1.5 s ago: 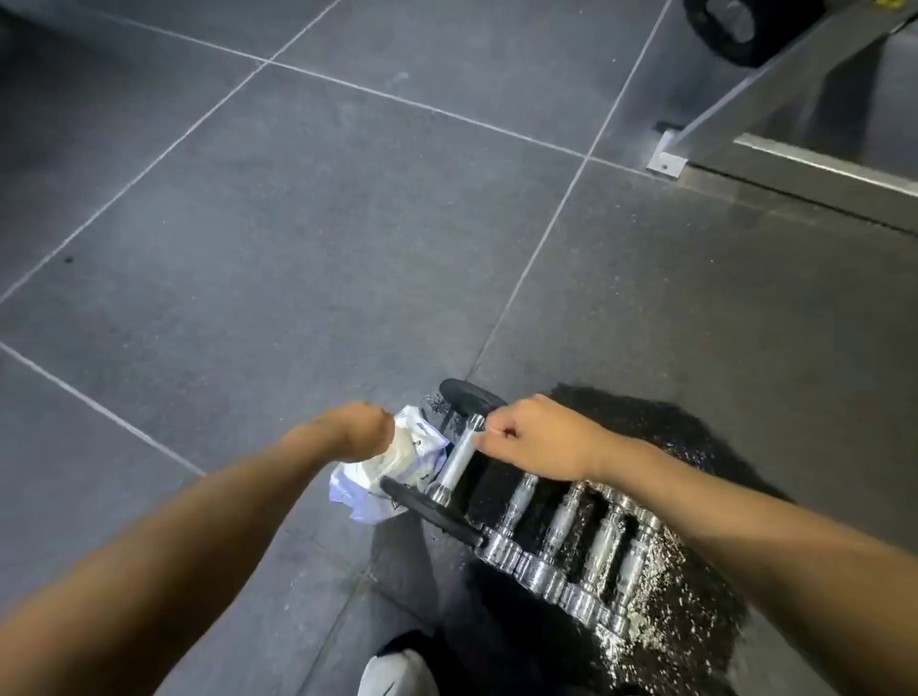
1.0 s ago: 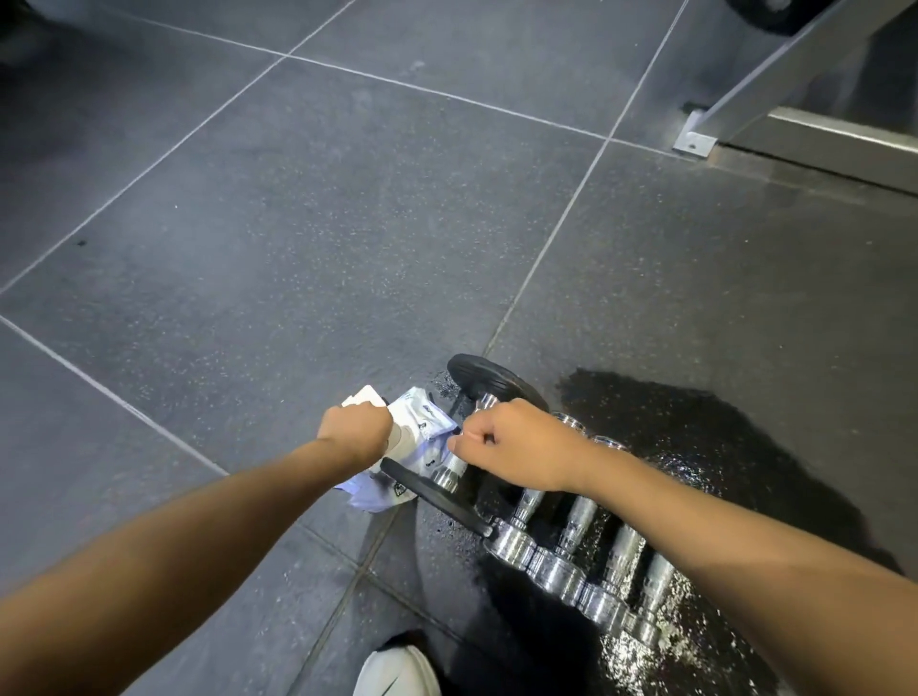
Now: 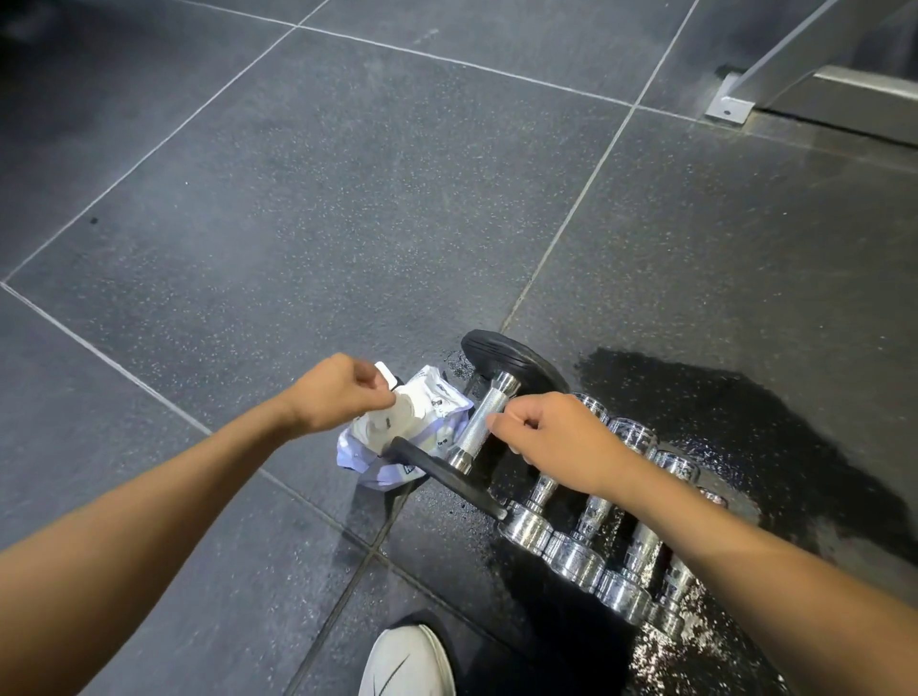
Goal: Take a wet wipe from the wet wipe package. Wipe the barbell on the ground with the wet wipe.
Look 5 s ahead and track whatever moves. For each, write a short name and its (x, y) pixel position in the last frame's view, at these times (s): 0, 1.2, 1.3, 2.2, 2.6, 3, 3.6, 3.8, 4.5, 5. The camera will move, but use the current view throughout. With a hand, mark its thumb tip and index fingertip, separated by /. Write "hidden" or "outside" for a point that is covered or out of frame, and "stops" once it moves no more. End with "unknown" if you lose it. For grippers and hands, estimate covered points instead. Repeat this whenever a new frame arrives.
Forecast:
white wet wipe: (384, 422) (457, 396) (467, 389) (467, 416) (468, 399) (472, 422) (466, 442) (475, 435) (478, 424) (481, 416)
purple and white wet wipe package: (403, 429) (374, 430) (374, 430) (374, 430) (397, 407) (408, 412) (394, 435) (389, 436) (373, 436) (373, 436)
left hand: (387, 401)/(376, 409) (399, 318)/(408, 326) (403, 332)/(408, 341) (417, 404)/(434, 383) (401, 411)/(415, 404) (402, 432)/(409, 394) (373, 459)/(375, 413) (361, 402)/(358, 393) (469, 397)/(463, 419) (452, 390)/(450, 421)
right hand: (489, 416)/(538, 440) (496, 369)/(491, 384) (504, 360)/(502, 381) (521, 409)/(490, 369) (484, 454)/(431, 434) (493, 413)/(470, 401) (488, 427)/(461, 417) (490, 424)/(472, 405) (473, 451)/(461, 441) (493, 419)/(476, 402)

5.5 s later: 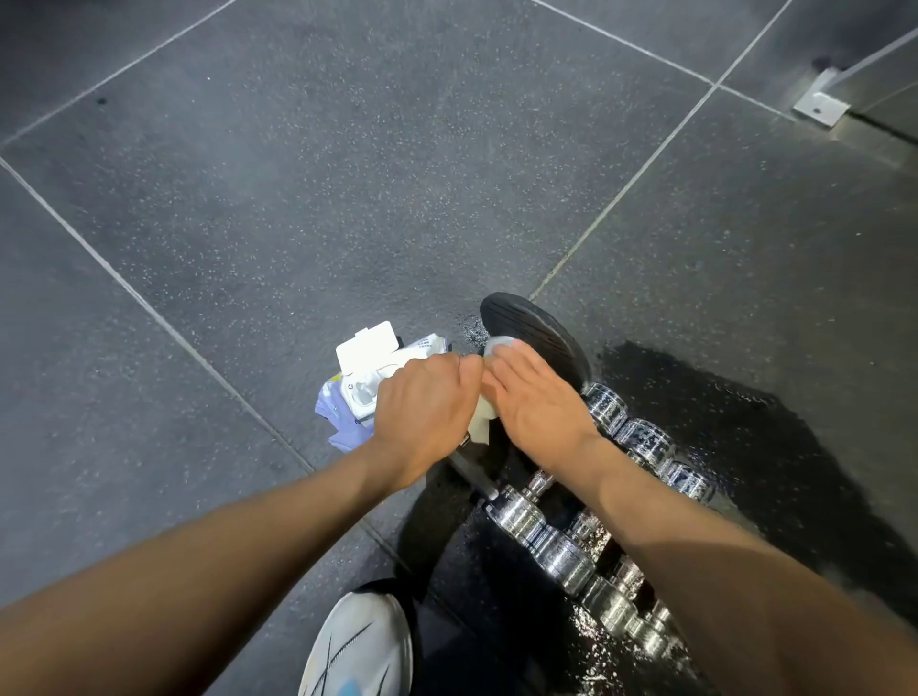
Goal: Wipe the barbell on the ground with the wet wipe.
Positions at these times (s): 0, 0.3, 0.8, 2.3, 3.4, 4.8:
white wet wipe: (489, 390) (502, 378) (515, 383) (485, 399) (476, 425) (493, 383)
left hand: (461, 356)/(456, 395) (462, 354)/(454, 396) (465, 356)/(456, 401) (448, 360)/(439, 394) (442, 357)/(433, 389) (440, 349)/(430, 390)
right hand: (502, 398)/(477, 368) (518, 410)/(512, 362) (522, 373)/(508, 360) (527, 435)/(482, 376) (519, 473)/(447, 420) (482, 409)/(473, 412)

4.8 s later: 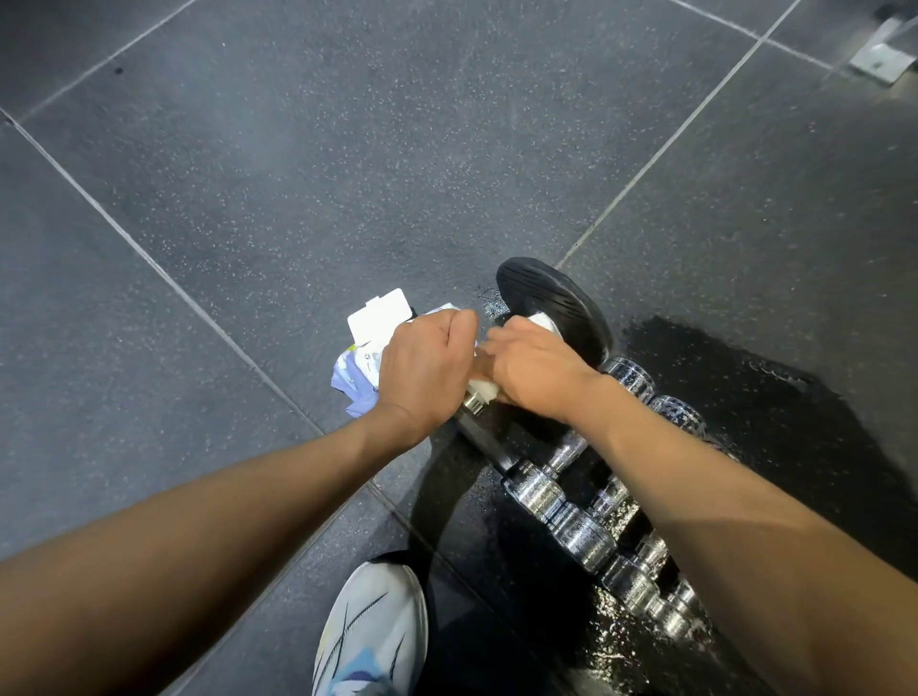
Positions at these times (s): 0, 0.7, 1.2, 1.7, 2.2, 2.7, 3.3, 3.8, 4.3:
white wet wipe: (514, 356) (523, 347) (491, 370) (498, 348) (502, 337) (533, 366) (510, 368) (529, 385) (530, 338)
left hand: (459, 317)/(449, 359) (461, 314)/(448, 358) (458, 316)/(448, 353) (457, 318)/(446, 354) (458, 315)/(465, 353) (465, 321)/(492, 355) (465, 316)/(460, 361) (466, 320)/(484, 359) (469, 320)/(455, 367)
right hand: (502, 383)/(493, 385) (491, 393)/(495, 372) (507, 400)/(471, 355) (525, 392)/(507, 333) (524, 353)/(521, 303) (534, 386)/(522, 357) (520, 348)/(491, 333) (518, 387)/(525, 369) (520, 373)/(523, 372)

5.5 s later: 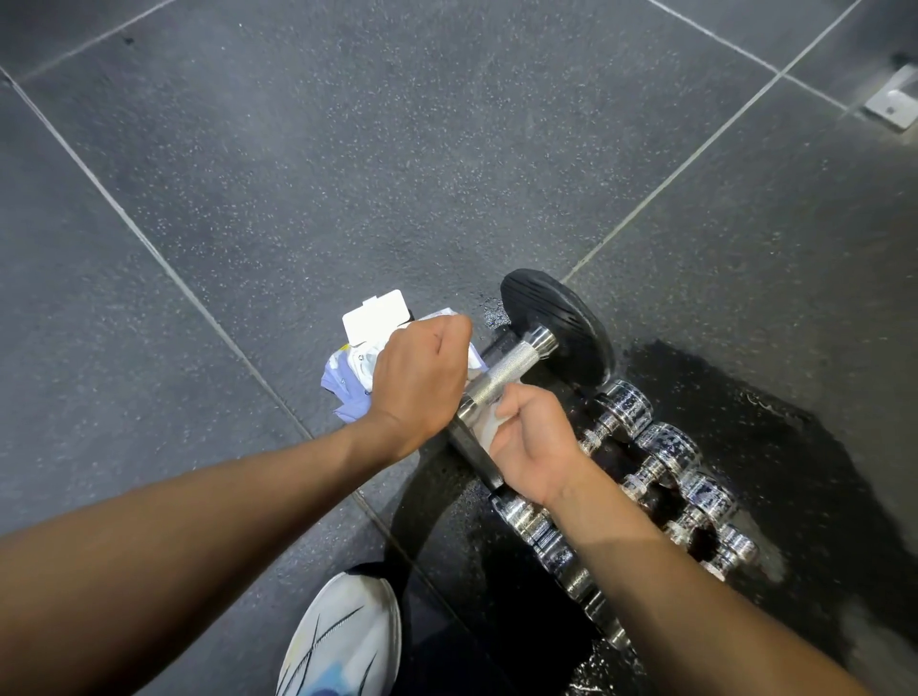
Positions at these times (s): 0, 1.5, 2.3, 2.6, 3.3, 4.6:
white wet wipe: (489, 422) (515, 357) (514, 357) (499, 367) (512, 375) (508, 358)
left hand: (449, 329)/(480, 368) (458, 324)/(486, 367) (465, 327)/(454, 375) (463, 326)/(446, 371) (465, 328)/(465, 378) (459, 321)/(448, 368)
right hand: (494, 420)/(500, 407) (533, 403)/(521, 386) (522, 383)/(508, 345) (515, 393)/(498, 370) (523, 354)/(504, 336) (537, 411)/(506, 346)

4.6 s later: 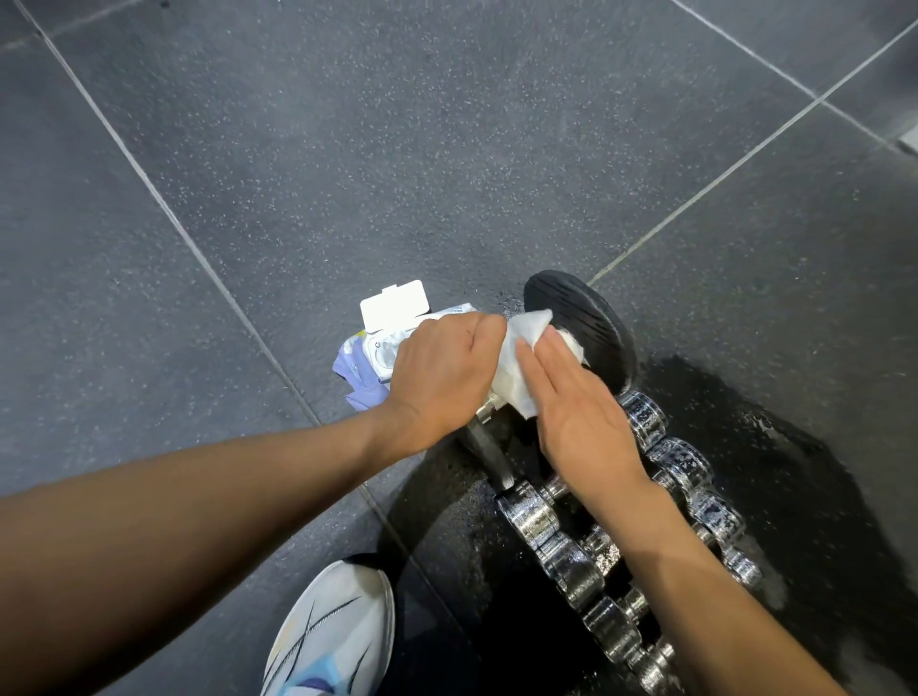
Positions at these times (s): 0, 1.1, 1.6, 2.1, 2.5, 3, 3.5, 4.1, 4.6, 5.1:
white wet wipe: (526, 359) (539, 352) (554, 386) (525, 363) (513, 394) (546, 389) (529, 363) (496, 397) (498, 387) (501, 397)
left hand: (487, 315)/(471, 363) (486, 314)/(466, 361) (485, 319)/(485, 372) (487, 316)/(466, 359) (486, 317)/(474, 364) (481, 315)/(503, 370) (484, 316)/(466, 357) (485, 316)/(481, 362) (484, 314)/(470, 360) (487, 320)/(472, 364)
right hand: (551, 415)/(525, 346) (559, 400)/(544, 336) (538, 397)/(539, 373) (542, 337)/(518, 330) (527, 365)/(482, 362) (545, 414)/(530, 430) (501, 407)/(491, 393) (527, 392)/(505, 381) (529, 376)/(522, 372) (501, 406)/(478, 392)

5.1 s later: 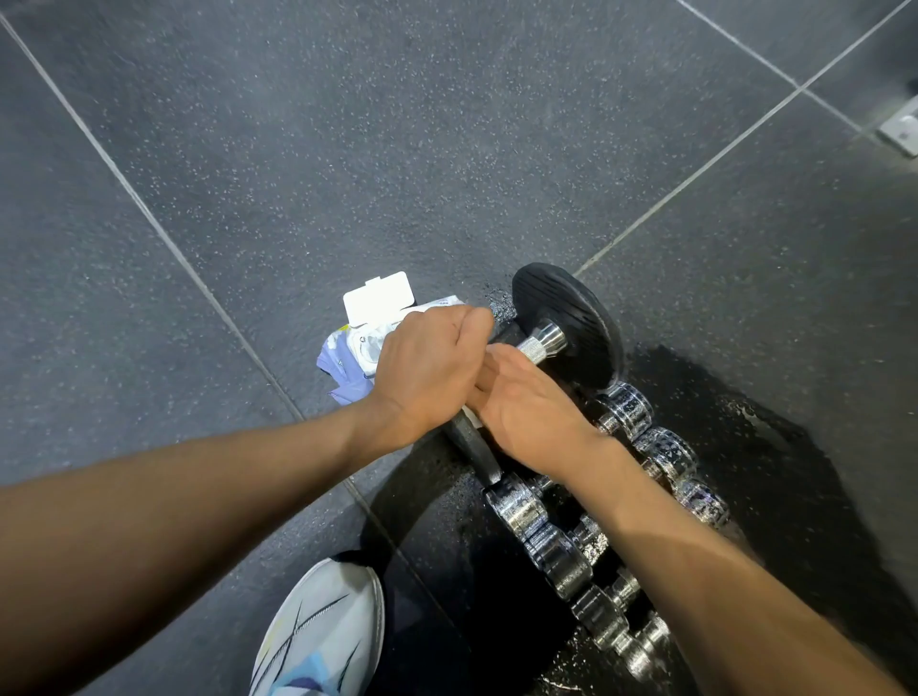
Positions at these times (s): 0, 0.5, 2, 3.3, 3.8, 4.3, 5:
white wet wipe: (489, 390) (493, 401) (515, 358) (485, 425) (489, 378) (506, 367) (536, 408)
left hand: (473, 314)/(458, 359) (468, 307)/(488, 352) (470, 309)/(487, 356) (477, 308)/(456, 354) stops
right hand: (489, 399)/(465, 386) (525, 456)/(486, 413) (527, 333)/(500, 322) (509, 426)/(460, 382) (507, 371)/(500, 366) (553, 416)/(509, 353) (534, 428)/(536, 393)

